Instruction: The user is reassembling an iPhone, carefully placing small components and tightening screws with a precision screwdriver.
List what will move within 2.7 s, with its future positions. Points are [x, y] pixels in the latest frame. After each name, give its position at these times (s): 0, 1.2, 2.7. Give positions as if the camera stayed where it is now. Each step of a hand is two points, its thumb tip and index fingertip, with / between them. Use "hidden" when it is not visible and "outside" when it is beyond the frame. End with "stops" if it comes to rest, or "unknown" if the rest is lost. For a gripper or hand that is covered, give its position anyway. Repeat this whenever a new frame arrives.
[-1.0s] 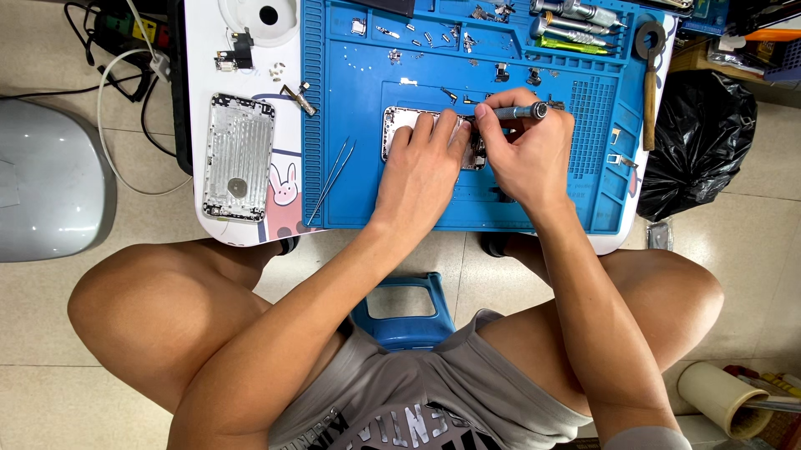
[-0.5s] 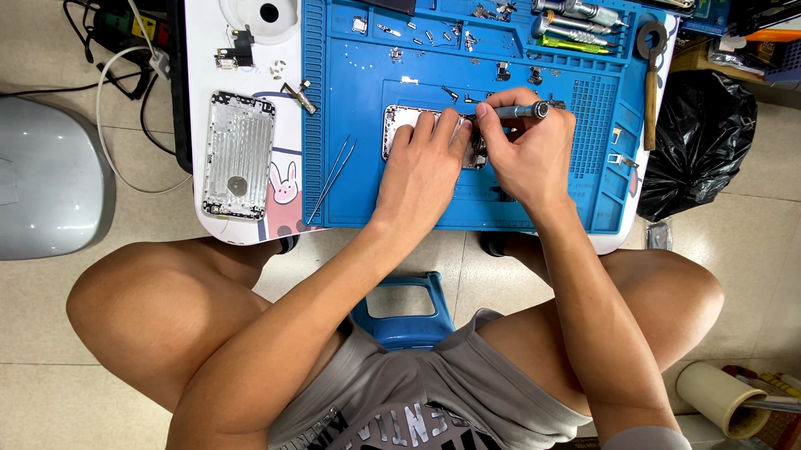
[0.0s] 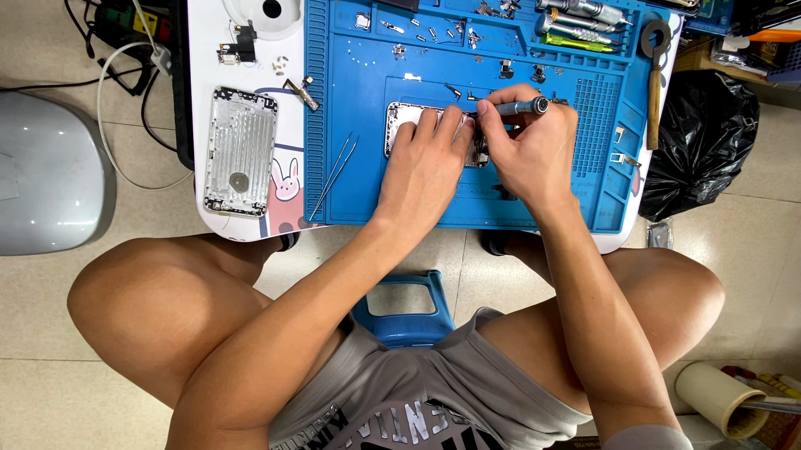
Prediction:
left hand: [453, 144]/[466, 126] [465, 157]/[457, 119] [468, 158]/[459, 119]
right hand: [486, 102]/[486, 107] [474, 103]/[506, 90] [494, 87]/[513, 93]

